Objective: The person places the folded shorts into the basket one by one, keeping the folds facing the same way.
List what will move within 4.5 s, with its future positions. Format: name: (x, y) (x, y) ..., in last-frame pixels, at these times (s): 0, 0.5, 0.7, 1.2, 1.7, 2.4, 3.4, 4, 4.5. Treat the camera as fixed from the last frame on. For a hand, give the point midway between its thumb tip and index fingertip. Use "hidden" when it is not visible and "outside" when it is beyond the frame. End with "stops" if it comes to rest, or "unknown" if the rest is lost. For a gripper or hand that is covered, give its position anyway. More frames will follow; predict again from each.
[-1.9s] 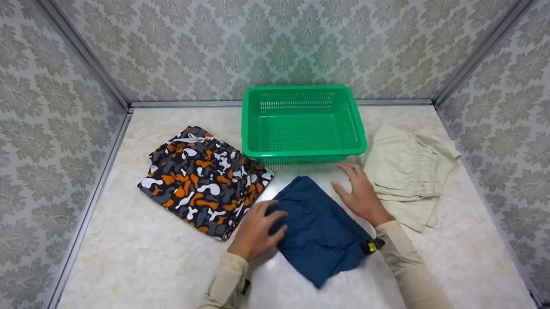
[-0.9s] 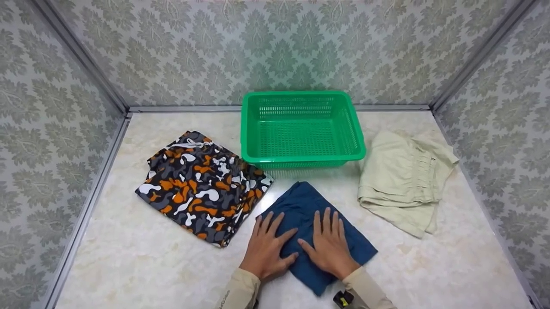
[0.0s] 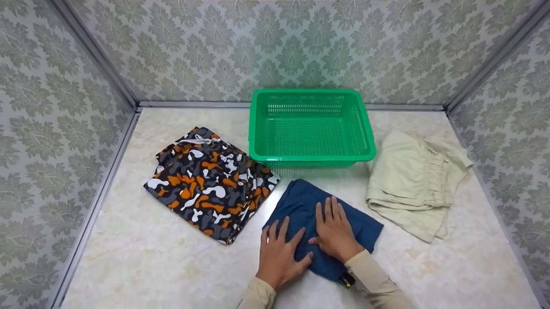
left hand: (304, 239) (304, 241) (304, 241) (277, 219) (269, 210) (282, 204) (277, 211) (283, 214) (283, 209)
right hand: (308, 220) (306, 216) (305, 214) (303, 214) (302, 215) (301, 217) (355, 203) (332, 201) (336, 203)

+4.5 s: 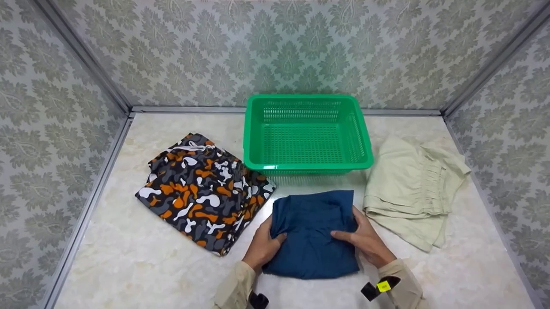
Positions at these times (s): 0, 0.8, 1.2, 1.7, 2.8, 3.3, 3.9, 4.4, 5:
dark blue folded shorts: (312, 234) (315, 185) (314, 137) (310, 130) (302, 141) stops
left hand: (279, 218) (285, 184) (285, 135) (284, 128) (286, 144) (290, 155) (284, 133) (247, 193) (248, 218)
right hand: (333, 212) (346, 163) (342, 120) (331, 115) (310, 139) (305, 155) (316, 125) (331, 167) (313, 205)

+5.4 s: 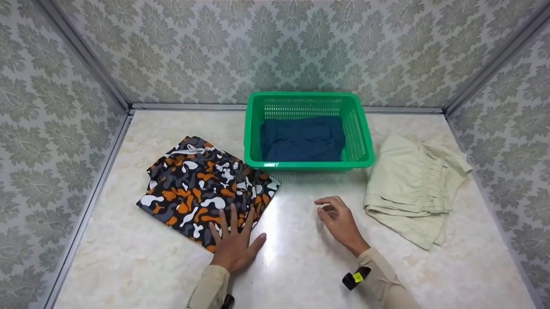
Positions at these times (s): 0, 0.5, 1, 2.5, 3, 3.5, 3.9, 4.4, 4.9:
orange camouflage folded shorts: (207, 194) (219, 208) (237, 219) (265, 225) (282, 226) (293, 224) (298, 224) (300, 223) (304, 224)
left hand: (254, 218) (270, 225) (292, 225) (299, 238) (315, 236) (326, 237) (330, 238) (328, 235) (253, 204)
right hand: (311, 204) (308, 208) (311, 206) (332, 201) (344, 201) (336, 201) (326, 202) (334, 210) (337, 205)

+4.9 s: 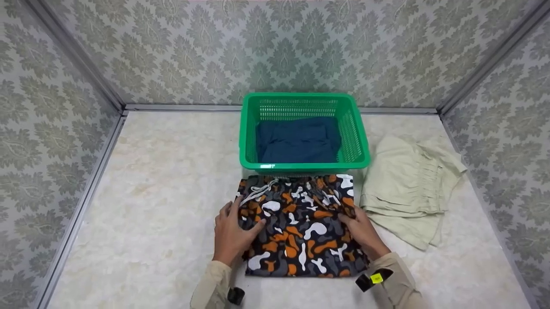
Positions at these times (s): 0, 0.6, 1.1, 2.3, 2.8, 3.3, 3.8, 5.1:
orange camouflage folded shorts: (300, 226) (303, 227) (304, 230) (310, 190) (307, 129) (305, 129) (301, 135) (304, 136)
left hand: (249, 206) (254, 205) (265, 210) (250, 169) (255, 110) (257, 118) (284, 127) (291, 138)
right hand: (333, 206) (336, 205) (339, 203) (347, 175) (342, 111) (341, 115) (308, 122) (318, 120)

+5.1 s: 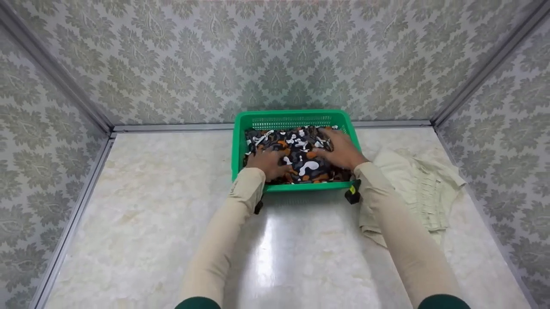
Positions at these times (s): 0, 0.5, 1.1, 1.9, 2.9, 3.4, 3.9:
beige folded shorts: (413, 193) (413, 193) (408, 206) (409, 219) (405, 234) (403, 240) (405, 240)
left hand: (285, 157) (275, 216) (266, 265) (278, 270) stops
right hand: (313, 138) (381, 150) (360, 184) (354, 203) (355, 237) (357, 237) (343, 190)

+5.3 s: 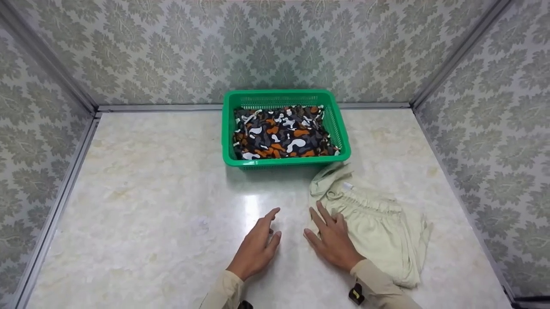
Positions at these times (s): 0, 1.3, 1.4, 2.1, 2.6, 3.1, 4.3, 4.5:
beige folded shorts: (371, 227) (327, 220) (324, 220) (307, 222) (292, 226) (289, 227) (289, 221) (291, 202)
left hand: (276, 217) (269, 208) (271, 210) (263, 216) (242, 221) (229, 202) (244, 214) (239, 193)
right hand: (303, 218) (270, 246) (267, 249) (259, 249) (324, 197) (323, 203) (317, 204) (322, 184)

